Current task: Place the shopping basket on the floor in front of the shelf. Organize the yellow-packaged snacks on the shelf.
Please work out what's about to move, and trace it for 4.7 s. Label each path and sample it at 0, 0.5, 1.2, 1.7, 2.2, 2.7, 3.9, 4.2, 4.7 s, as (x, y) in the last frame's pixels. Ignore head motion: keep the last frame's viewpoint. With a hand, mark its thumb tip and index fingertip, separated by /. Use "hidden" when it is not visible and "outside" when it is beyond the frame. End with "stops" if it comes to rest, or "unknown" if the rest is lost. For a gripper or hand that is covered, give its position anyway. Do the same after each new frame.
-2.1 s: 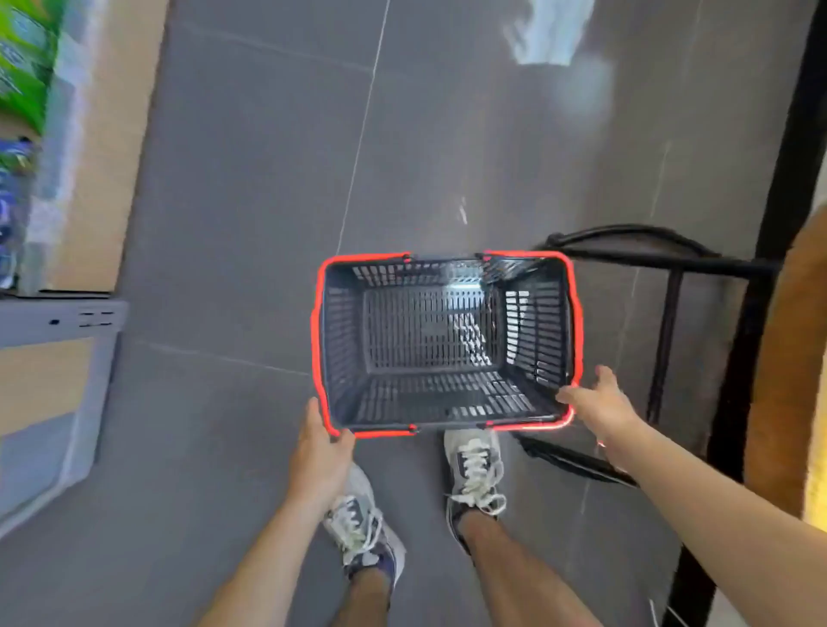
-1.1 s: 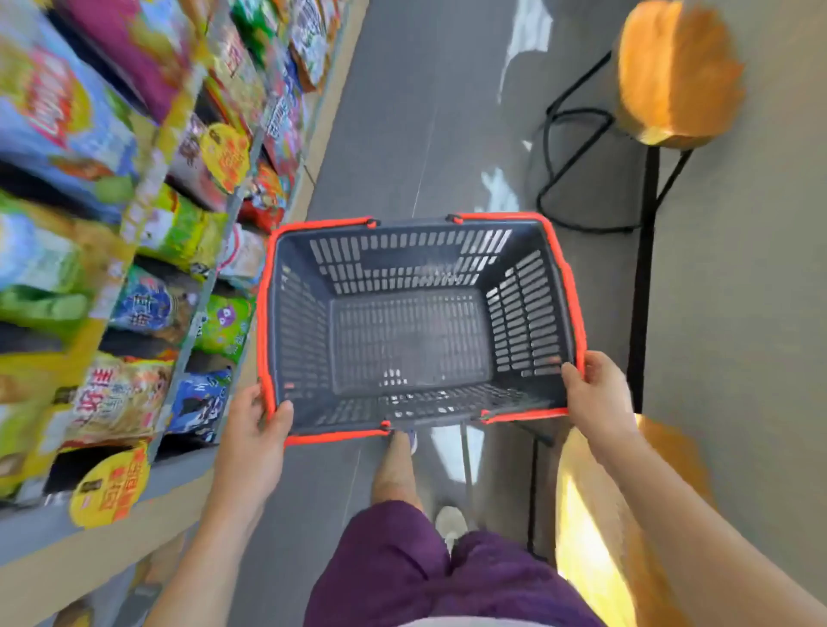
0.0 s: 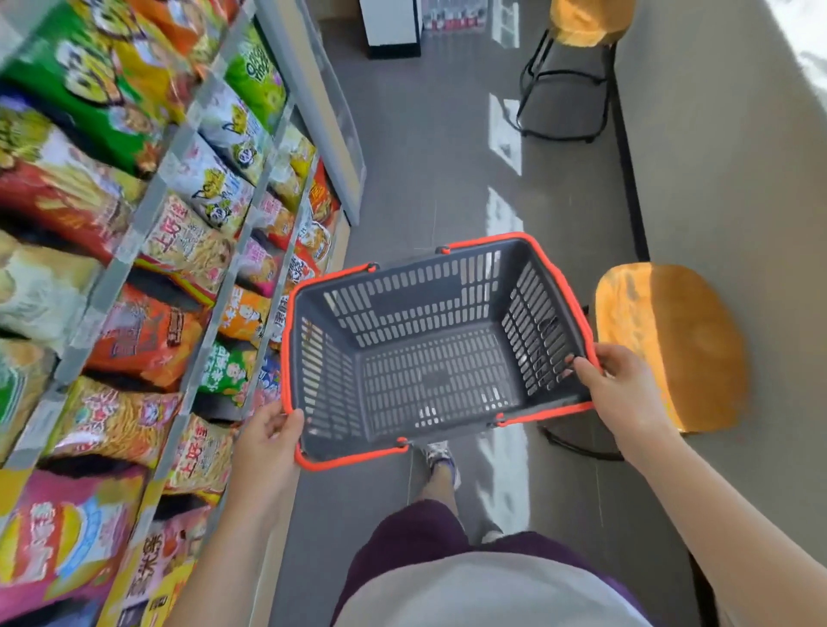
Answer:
black shopping basket with red handles: (437, 352) (426, 181) (395, 122) (364, 144) (380, 215) (371, 243) outside hidden hidden
left hand: (298, 408)/(301, 399) (327, 238)/(333, 233) (360, 186)/(357, 176) (374, 200)/(364, 201) (393, 253)/(390, 255) (388, 283)/(378, 287) outside outside outside
right hand: (576, 358)/(570, 355) (529, 162)/(523, 152) (449, 69)/(442, 67) (394, 78)/(382, 81) (390, 162)/(384, 168) (390, 201)/(381, 207) outside outside outside

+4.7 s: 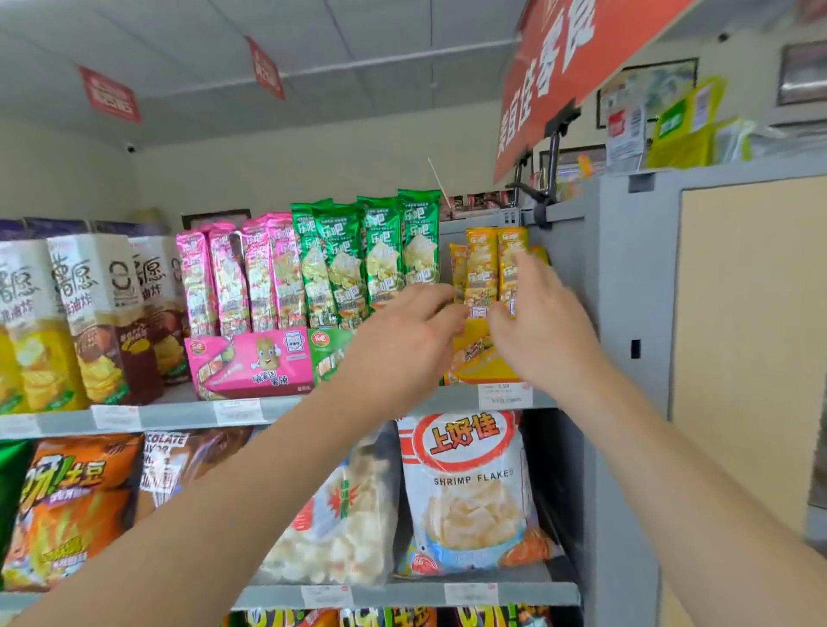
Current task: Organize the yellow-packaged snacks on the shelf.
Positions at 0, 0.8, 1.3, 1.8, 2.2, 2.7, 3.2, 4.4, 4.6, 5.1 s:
long yellow snack pack: (513, 269) (483, 273) (561, 185) (494, 289) (512, 314) (479, 385) (489, 401) (504, 439) (498, 441) (506, 399)
left hand: (441, 334)/(450, 311) (436, 317)/(418, 318) (427, 328)/(429, 311) (506, 399)/(464, 364) (495, 460)/(466, 403) (486, 440)/(475, 403) (498, 375)/(474, 360) (465, 327)/(483, 328) (477, 329)/(484, 335) (480, 319)/(487, 319)
right hand: (495, 302)/(512, 255) (454, 299)/(473, 290) (533, 214)/(522, 191) (465, 330)/(510, 266) (495, 370)/(526, 305) (479, 434)/(495, 368) (504, 472)/(510, 394) (520, 444)/(504, 402) (509, 443)/(483, 406) (476, 428)/(502, 383)

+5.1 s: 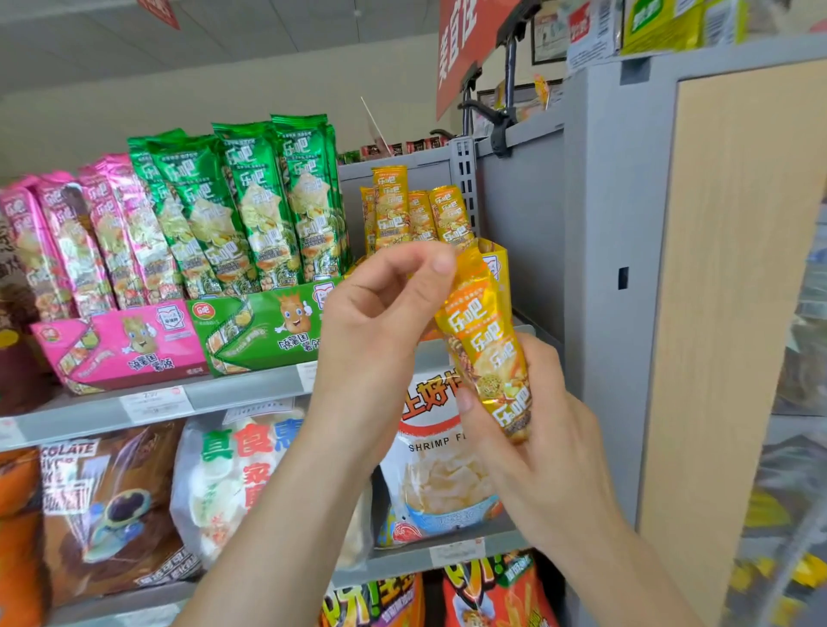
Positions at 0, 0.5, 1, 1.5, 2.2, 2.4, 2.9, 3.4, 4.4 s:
long yellow snack pack: (488, 356) (488, 421) (471, 327) (469, 283) (486, 210) (495, 120) (502, 140) (493, 144) (459, 227)
long yellow snack pack: (451, 220) (451, 220) (451, 220) (451, 220) (451, 220) (451, 220) (446, 206) (421, 138) outside
left hand: (454, 261)/(462, 260) (453, 239)/(474, 256) (455, 240)/(467, 237) (439, 111)/(433, 147) (440, 111)/(438, 137) (441, 161)/(438, 164) (461, 165)/(454, 166) (460, 177)/(445, 136) (394, 132)/(359, 73)
right hand: (459, 395)/(483, 337) (478, 373)/(434, 366) (453, 382)/(481, 295) (438, 363)/(451, 299) (484, 220)/(518, 174) (490, 164)/(514, 115) (484, 199)/(504, 155) (491, 189)/(489, 151) (486, 239)/(481, 228)

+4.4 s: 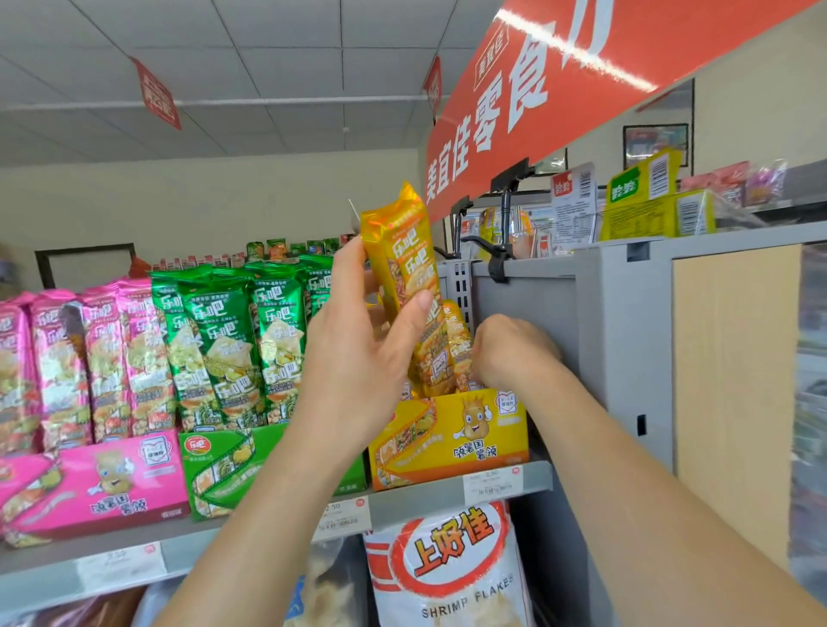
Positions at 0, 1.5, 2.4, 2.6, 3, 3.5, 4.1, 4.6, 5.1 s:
long yellow snack pack: hidden outside outside (535, 625) (517, 613) (533, 598) (517, 567) (530, 564) (505, 572)
left hand: (429, 288)/(400, 238) (349, 403)/(347, 341) (409, 503)/(425, 448) (559, 622)/(562, 594) (485, 543)/(491, 510) (546, 586)/(461, 486) (525, 574)/(524, 533) (505, 569)/(524, 521) (498, 554)/(479, 502)
right hand: (492, 361)/(484, 349) outside/(391, 596) outside outside outside outside/(561, 621) outside outside outside

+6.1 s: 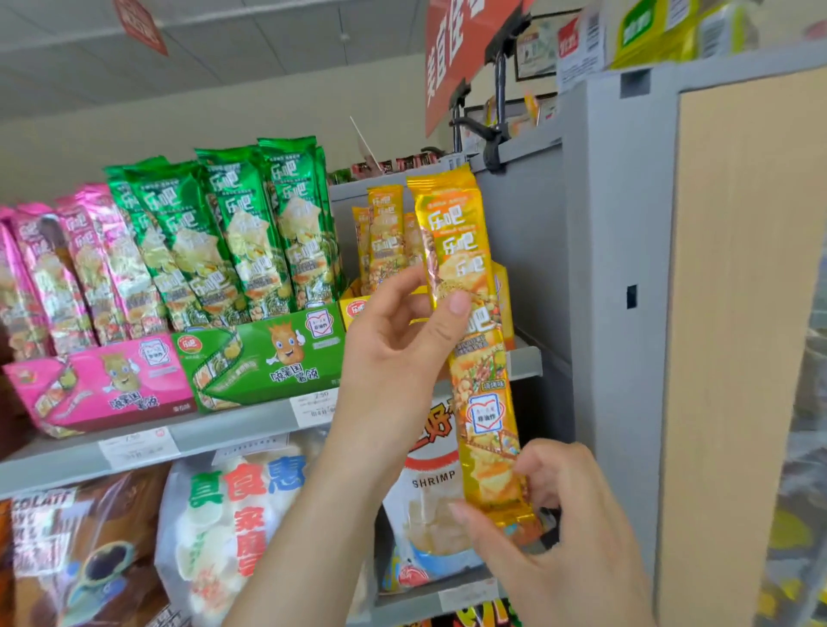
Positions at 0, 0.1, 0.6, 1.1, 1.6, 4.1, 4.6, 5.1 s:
long yellow snack pack: (473, 349) (467, 293) (473, 111) (454, 222) (470, 221) (470, 229) stops
left hand: (465, 296)/(454, 270) (473, 258)/(457, 235) (468, 91)/(445, 48) (448, 214)/(427, 215) (407, 217)/(408, 207) unknown
right hand: (437, 514)/(506, 465) (442, 459)/(497, 387) (419, 186)/(471, 119) (445, 250)/(476, 257) (453, 242)/(460, 203) unknown

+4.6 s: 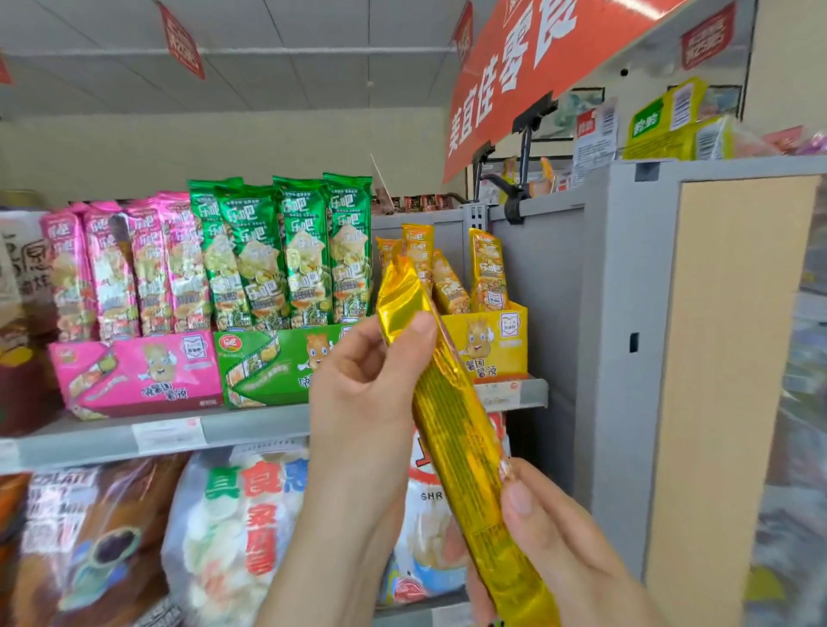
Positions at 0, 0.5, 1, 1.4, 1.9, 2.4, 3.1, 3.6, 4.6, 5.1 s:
long yellow snack pack: hidden hidden (479, 460) (410, 467) (344, 485) (311, 484) (320, 460) (339, 422) (414, 388) (500, 141)

